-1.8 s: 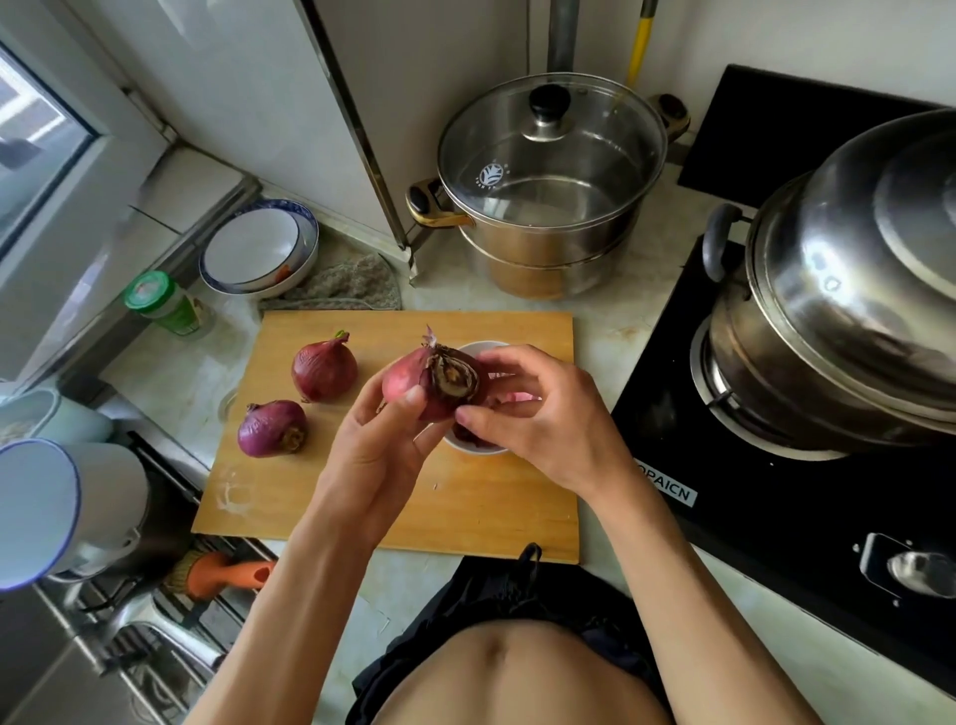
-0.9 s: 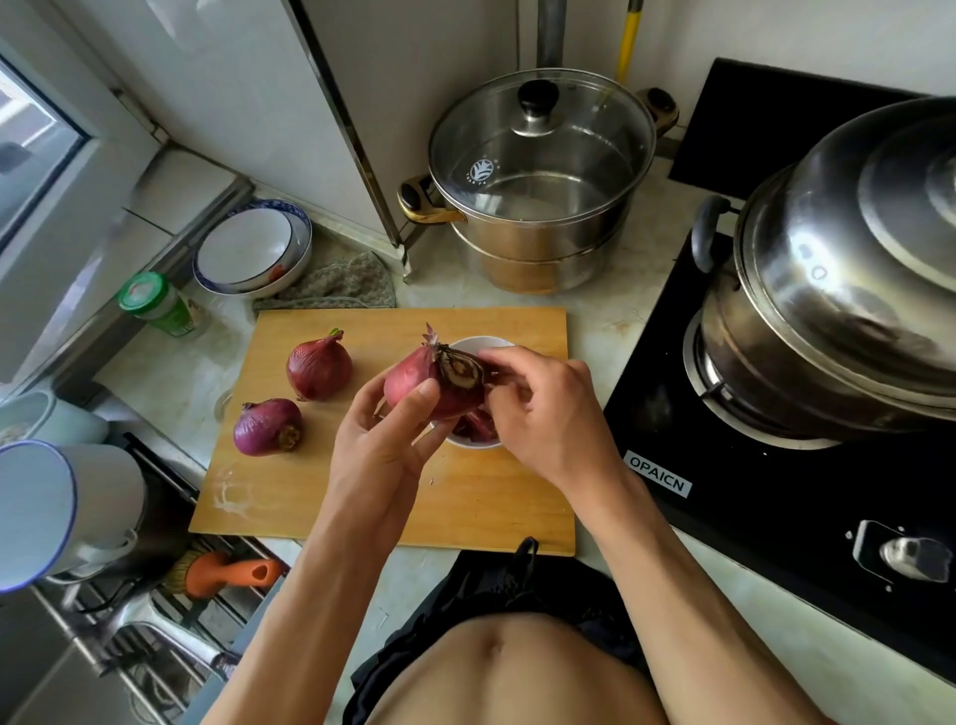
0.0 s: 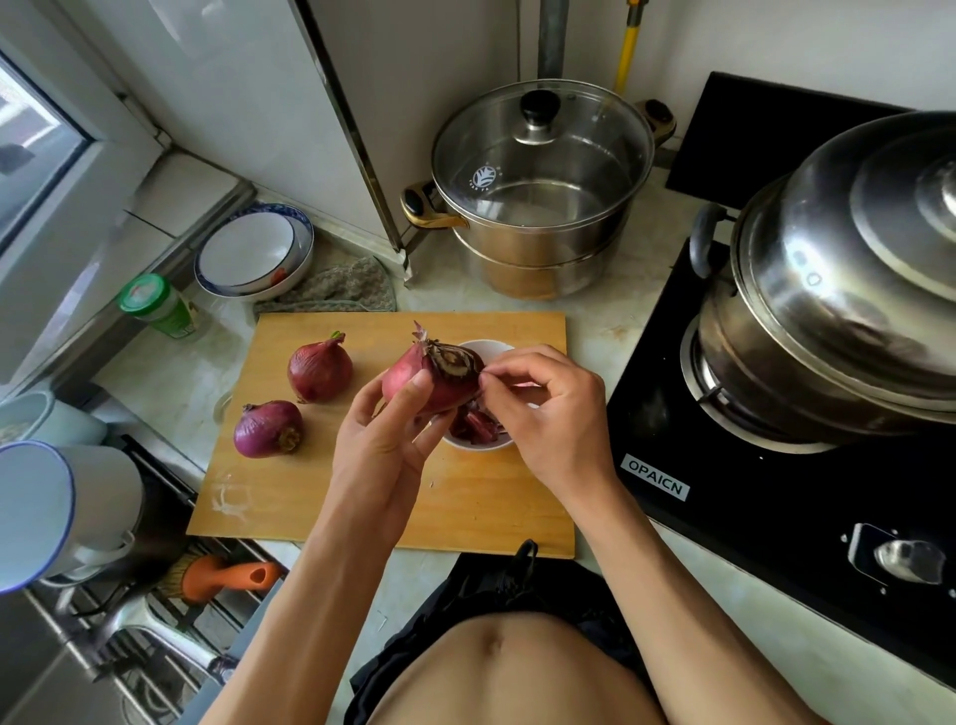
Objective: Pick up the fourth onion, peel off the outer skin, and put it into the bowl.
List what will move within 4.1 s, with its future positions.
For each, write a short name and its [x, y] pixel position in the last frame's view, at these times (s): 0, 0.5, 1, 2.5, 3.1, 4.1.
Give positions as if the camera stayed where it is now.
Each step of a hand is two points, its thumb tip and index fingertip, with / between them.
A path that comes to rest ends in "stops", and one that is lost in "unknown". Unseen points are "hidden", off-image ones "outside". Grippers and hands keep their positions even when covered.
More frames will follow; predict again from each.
left hand: [426, 379]/[424, 365] [408, 380]/[431, 370] [423, 385]/[443, 376] [426, 387]/[414, 370] [445, 394]/[418, 364] [465, 398]/[427, 341]

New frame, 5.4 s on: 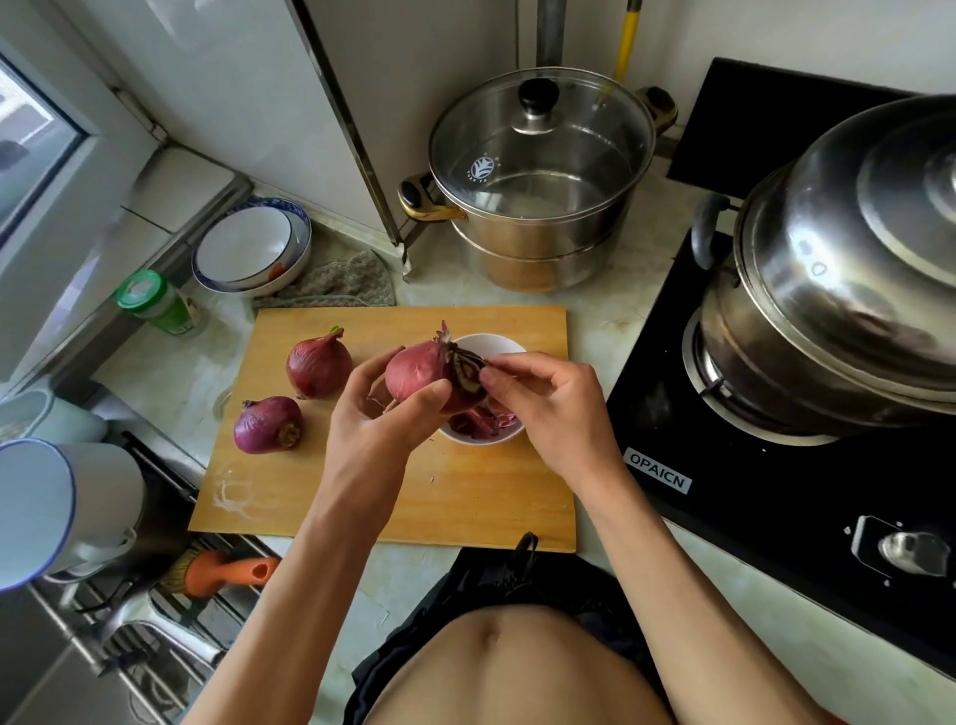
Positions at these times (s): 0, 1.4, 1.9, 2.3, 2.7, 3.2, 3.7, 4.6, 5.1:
red onion: [435, 377] [423, 386] [429, 400] [439, 405] [449, 408] [450, 408] [452, 412] [440, 409] [438, 413]
left hand: [445, 390]/[415, 357] [394, 371]/[425, 376] [400, 369]/[440, 394] [409, 372]/[455, 410] [422, 372]/[465, 414] [426, 377]/[455, 397] [435, 378]/[460, 397] [427, 382]/[444, 386] [426, 388]/[442, 391]
right hand: [484, 375]/[484, 360] [502, 375]/[497, 371] [448, 407]/[453, 361] [448, 417]/[458, 366] [456, 425]/[462, 370] [477, 405]/[477, 359] [484, 411]/[486, 377] [475, 402]/[478, 379] [484, 399]/[484, 398]

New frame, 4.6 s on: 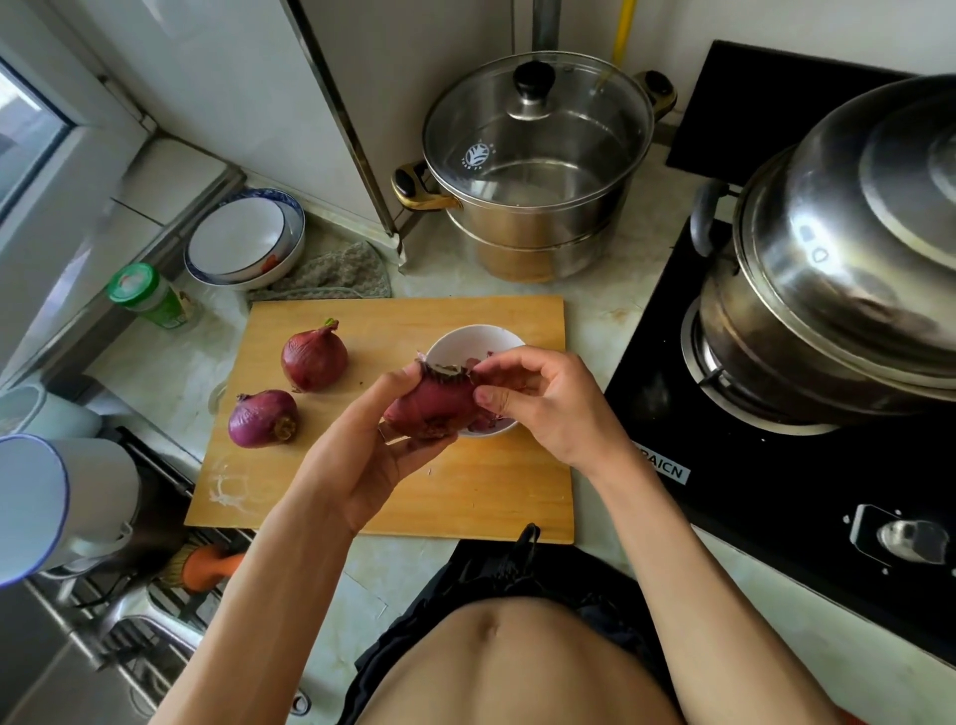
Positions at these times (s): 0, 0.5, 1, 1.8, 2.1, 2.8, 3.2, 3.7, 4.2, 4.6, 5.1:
red onion: [436, 401] [434, 405] [417, 396] [428, 383] [433, 381] [427, 383] [431, 384] [430, 384] [435, 386] [437, 391] [427, 388]
left hand: [422, 374]/[440, 378] [422, 380]/[438, 383] [403, 372]/[421, 378] [406, 376]/[431, 364] [424, 422]/[422, 348] [413, 370]/[426, 355] [430, 367]/[425, 349] [426, 373]/[419, 347] [431, 379]/[421, 349] [425, 376]/[433, 357] [399, 370]/[423, 369]
right hand: [471, 394]/[474, 371] [480, 391]/[481, 390] [488, 391]/[488, 394] [493, 360]/[482, 365] [468, 373]/[465, 349] [452, 370]/[458, 340] [464, 354]/[459, 344] [472, 354]/[467, 357] [475, 360]/[475, 362] [487, 358]/[483, 362] [481, 369]/[483, 387]

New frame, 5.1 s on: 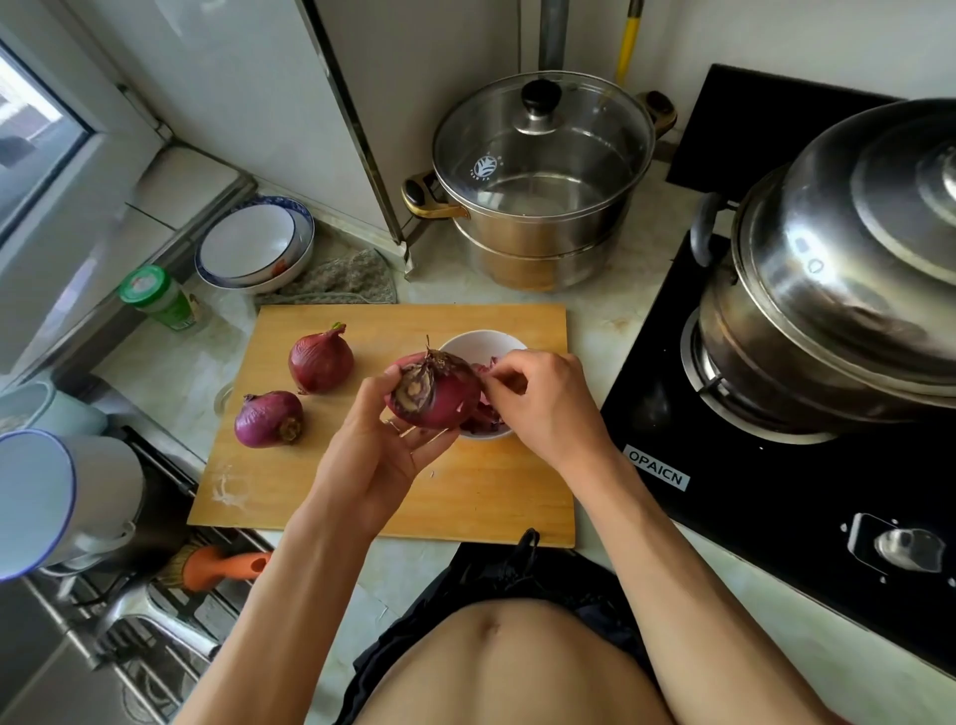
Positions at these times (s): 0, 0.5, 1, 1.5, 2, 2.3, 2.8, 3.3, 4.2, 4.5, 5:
red onion: [433, 389] [447, 387] [454, 377] [454, 401] [441, 402] [447, 405] [432, 395] [423, 396] [421, 398] [407, 391] [420, 391]
left hand: [406, 371]/[429, 370] [415, 350]/[470, 389] [425, 349]/[454, 365] [445, 373]/[461, 389] [431, 369]/[450, 389] [440, 371]/[453, 390] [415, 357]/[437, 384] [406, 363]/[425, 388] [404, 359]/[437, 388] [388, 357]/[415, 385] [408, 361]/[435, 378]
right hand: [486, 372]/[487, 390] [451, 413]/[448, 346] [463, 378]/[464, 336] [465, 406]/[462, 361] [450, 393]/[463, 369] [461, 377]/[472, 379] [478, 382]/[489, 387] [486, 375]/[485, 379] [439, 392]/[444, 386] [471, 382]/[470, 375] [432, 390]/[447, 352]

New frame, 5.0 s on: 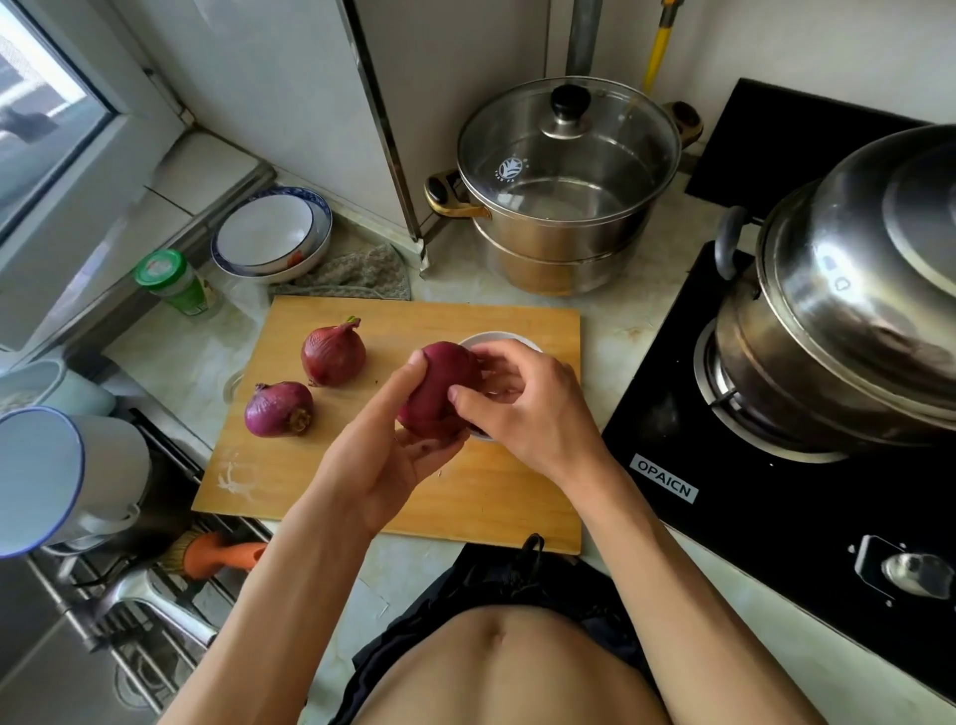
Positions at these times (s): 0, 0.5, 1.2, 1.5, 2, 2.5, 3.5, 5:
red onion: [438, 389] [449, 366] [432, 378] [431, 381] [431, 385] [420, 376] [451, 383] [435, 379]
left hand: [428, 359]/[453, 377] [441, 369]/[449, 360] [425, 359]/[430, 363] [428, 362]/[429, 370] [419, 362]/[435, 375] [407, 360]/[417, 371] [445, 358]/[461, 371] [427, 363]/[438, 378]
right hand: [451, 389]/[466, 352] [473, 366]/[482, 356] [465, 385]/[451, 334] [467, 387]/[454, 355] [477, 383]/[472, 381] [495, 376]/[494, 374] [468, 396]/[464, 373] [483, 361]/[490, 374]

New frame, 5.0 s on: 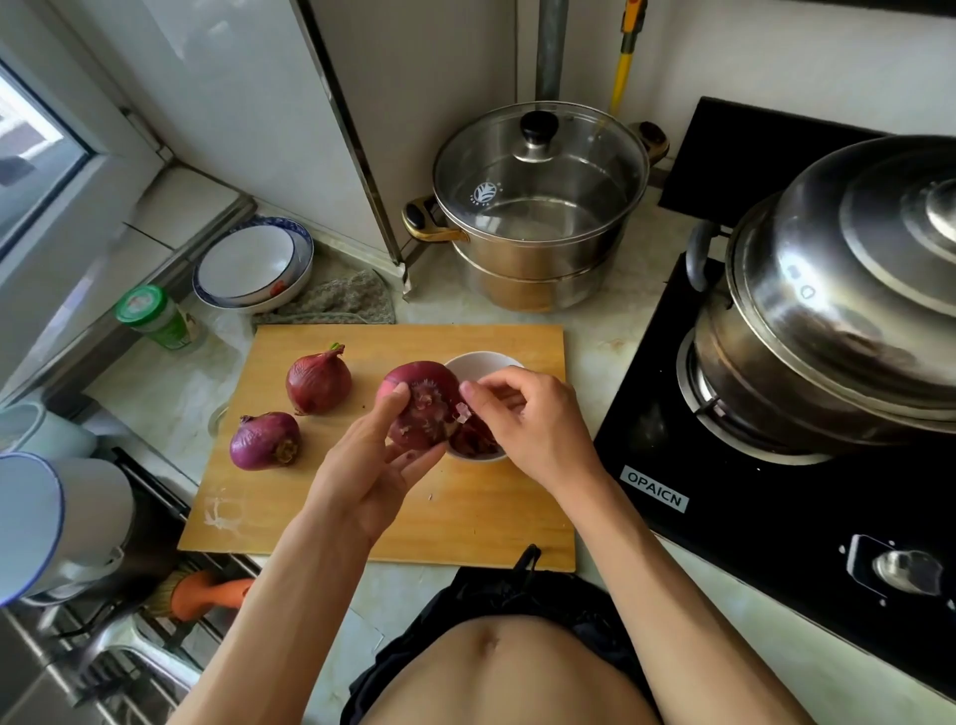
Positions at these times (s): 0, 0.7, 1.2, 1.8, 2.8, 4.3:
left hand: [411, 388]/[423, 402] [417, 368]/[429, 383] [419, 374]/[432, 387] [420, 384]/[433, 401] [395, 385]/[420, 400] [398, 368]/[441, 363]
right hand: [466, 383]/[474, 395] [472, 392]/[475, 362] [461, 404]/[459, 363] [458, 420]/[458, 393] [496, 380]/[497, 373] [442, 400]/[446, 354]

